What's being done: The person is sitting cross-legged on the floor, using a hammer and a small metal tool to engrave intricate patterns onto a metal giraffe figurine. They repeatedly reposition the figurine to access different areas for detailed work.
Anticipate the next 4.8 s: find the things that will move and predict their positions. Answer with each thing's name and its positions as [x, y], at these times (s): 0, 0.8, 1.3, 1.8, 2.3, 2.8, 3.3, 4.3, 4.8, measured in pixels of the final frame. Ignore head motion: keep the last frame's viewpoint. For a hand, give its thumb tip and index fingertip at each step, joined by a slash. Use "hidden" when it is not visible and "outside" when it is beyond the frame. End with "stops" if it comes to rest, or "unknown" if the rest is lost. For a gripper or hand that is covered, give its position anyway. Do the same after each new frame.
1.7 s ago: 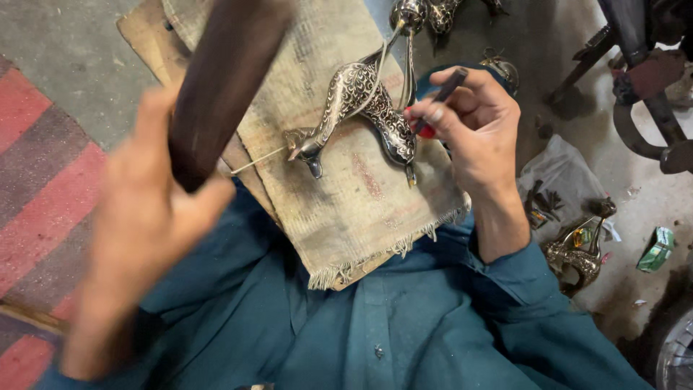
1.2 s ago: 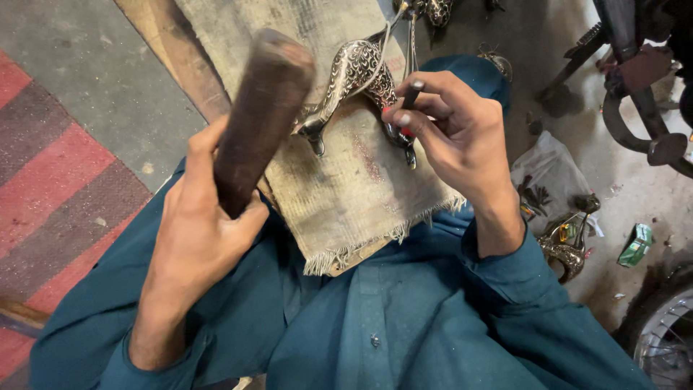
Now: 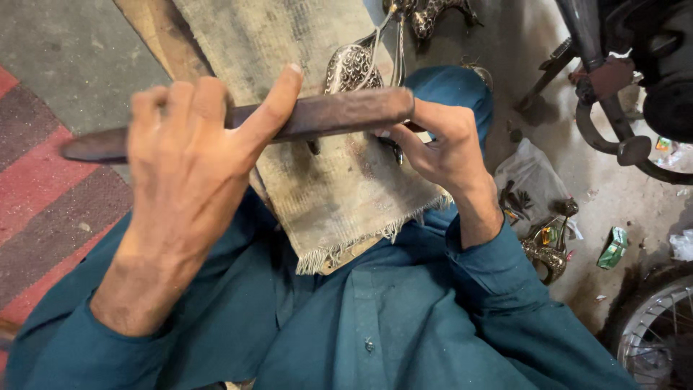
dark wooden mallet stick: [247, 125] [281, 99] [304, 74] [260, 89] [306, 72] [256, 91] [242, 105] [290, 265] [290, 265]
small metal chisel with red band: [391, 112] [400, 106] [398, 107] [393, 112] [399, 106] [393, 115] [406, 107] hidden hidden
engraved metal giraffe figurine: [360, 74] [360, 74] [360, 74] [360, 74] [360, 74] [360, 74] [360, 74] [360, 74] [385, 62]
left hand: [247, 112]/[294, 69] [255, 140]/[269, 42] [246, 94]/[296, 31] [248, 88]/[294, 35] [260, 101]/[293, 35] [258, 90]/[294, 32] [240, 104]/[279, 52] [314, 177]/[287, 127] [288, 50]/[278, 22]
right hand: [390, 129]/[387, 114] [391, 110]/[398, 89] [391, 111]/[397, 88] [392, 110]/[397, 84] [393, 110]/[397, 91] [397, 108]/[397, 86] [406, 106]/[414, 81] [424, 60]/[427, 67] [408, 113]/[406, 92]

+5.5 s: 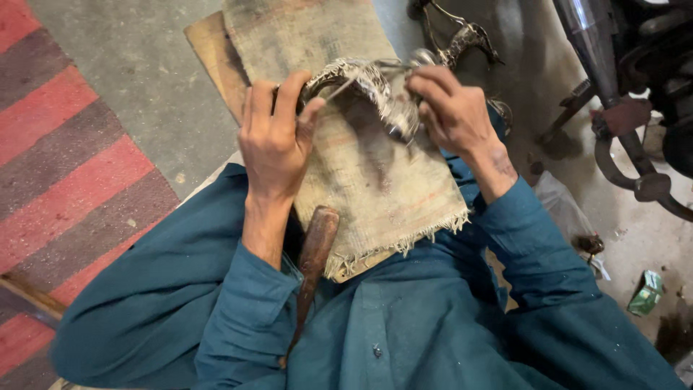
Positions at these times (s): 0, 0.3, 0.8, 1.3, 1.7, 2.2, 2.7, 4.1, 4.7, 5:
dark wooden mallet stick: [310, 271] [310, 271] [310, 271] [310, 271] [302, 283] [271, 228] [264, 171] [241, 189] [272, 169] [262, 172]
small metal chisel with red band: hidden hidden hidden hidden [422, 137] [363, 144] [354, 151] hidden [369, 141] [365, 144]
engraved metal giraffe figurine: [370, 85] [359, 93] [349, 166] stops
thin white string: [338, 91] [338, 91] [345, 98] [324, 105] [294, 123] stops
left hand: [324, 101]/[304, 74] [301, 106]/[272, 68] [307, 139]/[304, 128] [300, 151]/[295, 135] [312, 300]/[295, 269] [285, 263]/[247, 215] [237, 213]/[215, 170] [217, 188]/[226, 173] [242, 208]/[219, 171] [233, 196]/[224, 162]
right hand: [418, 102]/[411, 87] [413, 127]/[405, 100] [395, 44]/[393, 52] [444, 47]/[450, 38] [420, 134]/[418, 117] [359, 149]/[359, 133] [353, 152]/[348, 140] [369, 156]/[371, 142] [361, 141]/[367, 121] [355, 144]/[364, 128]

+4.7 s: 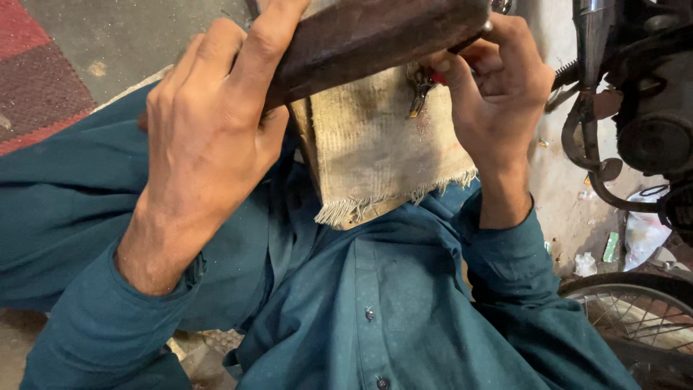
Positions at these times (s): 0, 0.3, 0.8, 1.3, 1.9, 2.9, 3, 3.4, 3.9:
dark wooden mallet stick: [325, 56] [310, 57] [336, 36] [298, 22] [295, 5] [303, 2] [304, 9] outside outside
small metal chisel with red band: [453, 51] [450, 52] [435, 66] [442, 58] [445, 56] [471, 38] [467, 33] [444, 17] [437, 20]
left hand: [257, 109]/[280, 23] [248, 88]/[289, 13] [245, 47]/[316, 0] [251, 31]/outside [250, 21]/outside [233, 44]/outside [263, 65]/outside [268, 63]/outside [268, 41]/outside
right hand: [439, 50]/[464, 20] [433, 51]/[460, 29] [432, 52]/[455, 21] [429, 53]/[454, 29] [432, 58]/[452, 26] [457, 40]/[471, 15] [457, 36]/[472, 10] [432, 25]/outside [428, 30]/outside

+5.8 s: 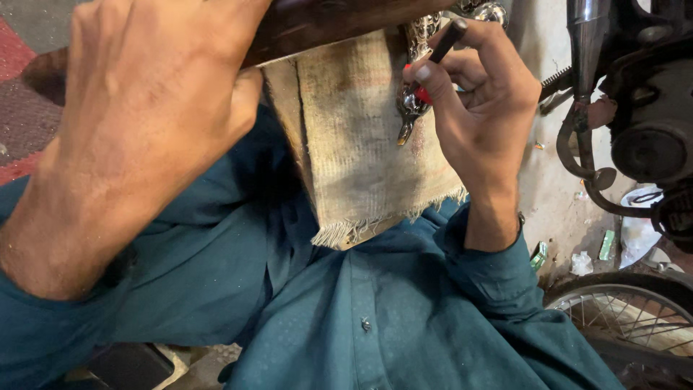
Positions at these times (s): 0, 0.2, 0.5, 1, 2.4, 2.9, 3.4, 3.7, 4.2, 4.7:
dark wooden mallet stick: [271, 30] [266, 25] [260, 19] [293, 16] [248, 3] [268, 187] [296, 247] [316, 252] [317, 246] [257, 139]
small metal chisel with red band: [436, 56] [433, 57] [433, 57] [434, 55] [439, 57] [431, 68] [509, 63] [520, 43] outside outside
engraved metal giraffe figurine: [422, 35] [422, 35] [422, 35] [422, 35] [422, 35] [422, 35] [422, 35] [421, 25] [447, 22] [447, 22]
right hand: [421, 62]/[443, 28] [419, 66]/[436, 35] [416, 61]/[438, 33] [419, 62]/[433, 37] [441, 61]/[455, 41] [429, 92]/[451, 68] [523, 29]/[509, 62] [515, 39]/[519, 31] [535, 9]/outside outside

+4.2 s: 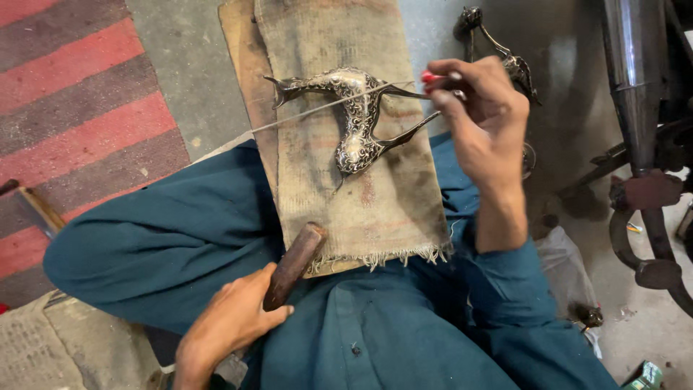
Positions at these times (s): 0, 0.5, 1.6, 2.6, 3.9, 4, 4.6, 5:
dark wooden mallet stick: [286, 280] [219, 176] hidden outside outside outside outside outside
small metal chisel with red band: [446, 82] [393, 73] [389, 77] [386, 77] [383, 78] [383, 79] [384, 77] [389, 74]
left hand: [287, 306]/[275, 269] [254, 224]/[229, 188] unknown
right hand: [438, 91]/[438, 72] [385, 78]/[393, 53] [382, 86]/[387, 66] [380, 85]/[385, 66] [378, 87]/[380, 63] [379, 88]/[379, 65] [379, 88]/[380, 63] [387, 77]/[389, 56]

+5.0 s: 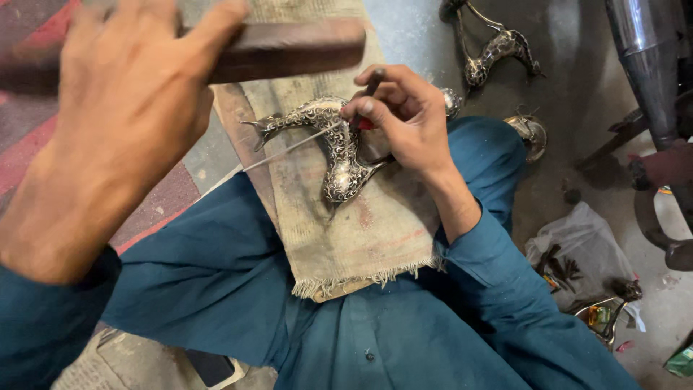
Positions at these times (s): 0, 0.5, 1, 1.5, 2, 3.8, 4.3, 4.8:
dark wooden mallet stick: [195, 56] [262, 277] [257, 297] [257, 297] [257, 297] [257, 297] hidden hidden
small metal chisel with red band: [367, 95] [484, 96] hidden hidden hidden hidden hidden hidden
engraved metal giraffe figurine: [339, 132] [339, 132] [339, 137] [333, 136] [295, 129] [273, 115] [303, 134] [302, 137]
thin white string: [292, 146] [292, 146] [292, 146] [292, 146] hidden [312, 152] [321, 193] [357, 205]
left hand: [199, 78]/[232, 15] [273, 297]/[264, 261] [281, 188]/[249, 142] [269, 147]/[258, 120] [258, 166]/[260, 156] [291, 192]/[277, 185] [313, 203]/[300, 199] [327, 239]/[325, 224]
right hand: [366, 99]/[364, 76] [487, 97]/[484, 90] [422, 142]/[424, 93] [426, 118]/[437, 82] [417, 65]/[423, 44] unknown

